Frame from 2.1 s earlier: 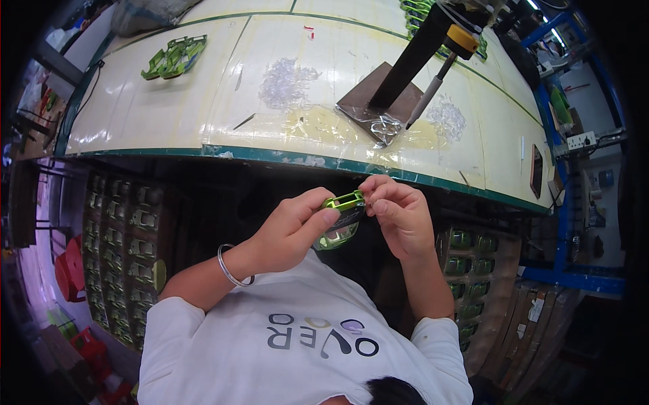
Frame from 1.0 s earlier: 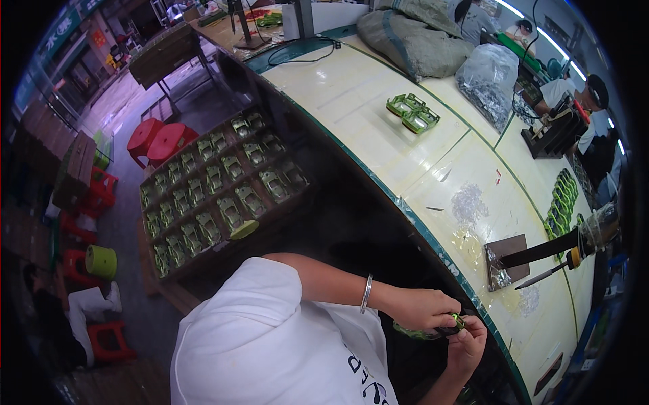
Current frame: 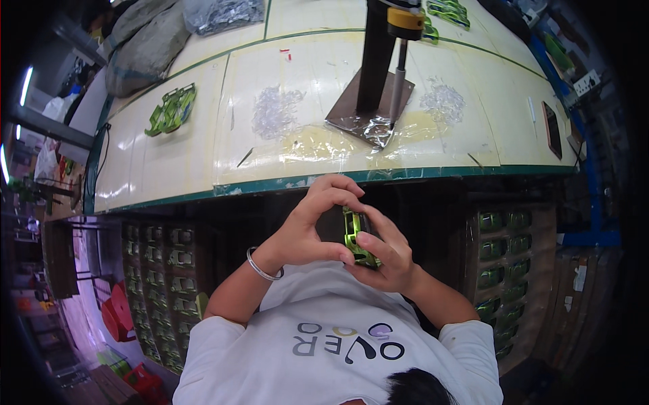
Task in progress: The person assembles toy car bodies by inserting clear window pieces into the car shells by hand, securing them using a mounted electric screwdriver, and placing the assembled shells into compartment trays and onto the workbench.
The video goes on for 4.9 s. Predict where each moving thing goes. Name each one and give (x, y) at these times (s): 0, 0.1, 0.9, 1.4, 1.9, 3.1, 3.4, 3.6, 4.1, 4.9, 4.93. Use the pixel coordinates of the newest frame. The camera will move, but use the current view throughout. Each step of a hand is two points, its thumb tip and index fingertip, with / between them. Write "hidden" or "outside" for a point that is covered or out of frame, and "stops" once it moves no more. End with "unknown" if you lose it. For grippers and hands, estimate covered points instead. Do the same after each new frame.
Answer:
green toy car shell: (358, 237) (368, 244) (402, 176) (412, 177) (416, 175) (427, 161) (428, 160) (429, 162) (437, 190) (438, 57) (433, 60)
left hand: (355, 260)/(359, 206) (359, 259)/(366, 198) (396, 193)/(382, 128) (404, 187)/(384, 130) (417, 196)/(383, 125) (400, 259)/(367, 133) (395, 258)/(369, 134) (369, 214)/(354, 134) (168, 354)/(315, 265) (161, 380)/(226, 380) (166, 381)/(234, 382)
right hand: (347, 263)/(357, 234) (367, 259)/(382, 206) (439, 145)/(381, 136) (447, 145)/(388, 136) (452, 150)/(403, 135) (440, 134)/(410, 144) (442, 130)/(400, 138) (441, 129)/(403, 140) (453, 159)/(418, 167) (430, 66)/(426, 43) (425, 67)/(419, 43)

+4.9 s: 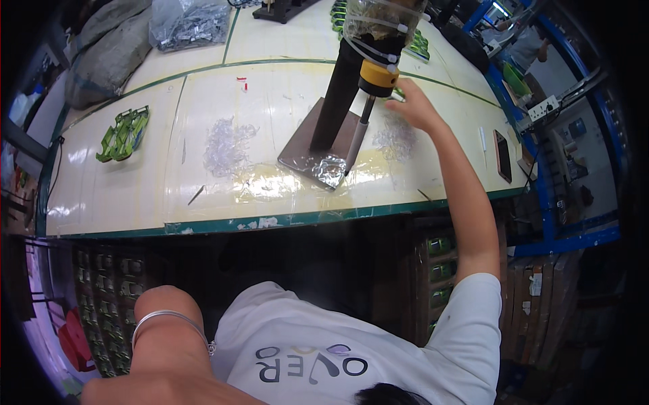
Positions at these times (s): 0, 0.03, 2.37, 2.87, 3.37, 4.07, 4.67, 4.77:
green toy car shell: (398, 93) (392, 95) hidden hidden hidden (398, 68) stops
green toy car shell: (132, 134) (132, 134) (132, 134) (134, 130) (205, 253) (306, 276) (306, 271) (309, 267)
small clear plastic piece: hidden hidden hidden hidden hidden hidden (235, 204) (240, 218)

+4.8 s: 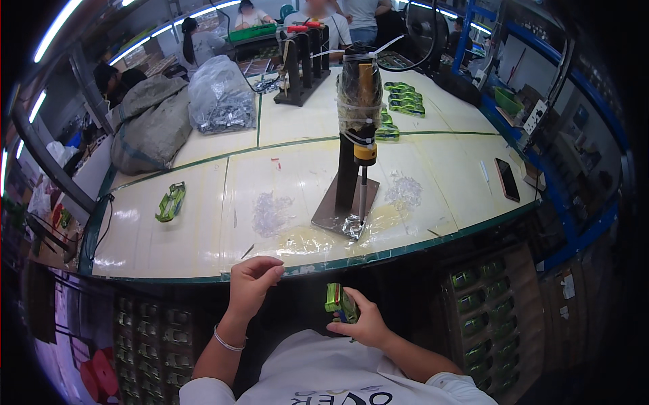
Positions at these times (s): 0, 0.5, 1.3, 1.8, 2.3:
green toy car shell: (341, 305) (348, 287) (327, 306) (329, 304) (337, 299)
small clear plastic piece: (282, 266) (326, 288) (307, 283) (296, 279) (316, 299)
left hand: (281, 269)/(282, 265) (322, 296)/(323, 279) (287, 274)/(290, 265) (297, 286)/(297, 269) (314, 308)/(316, 292)
right hand: (328, 327)/(337, 292) (339, 309)/(353, 267) (333, 335)/(335, 285) (332, 338)/(330, 294) (339, 326)/(348, 287)

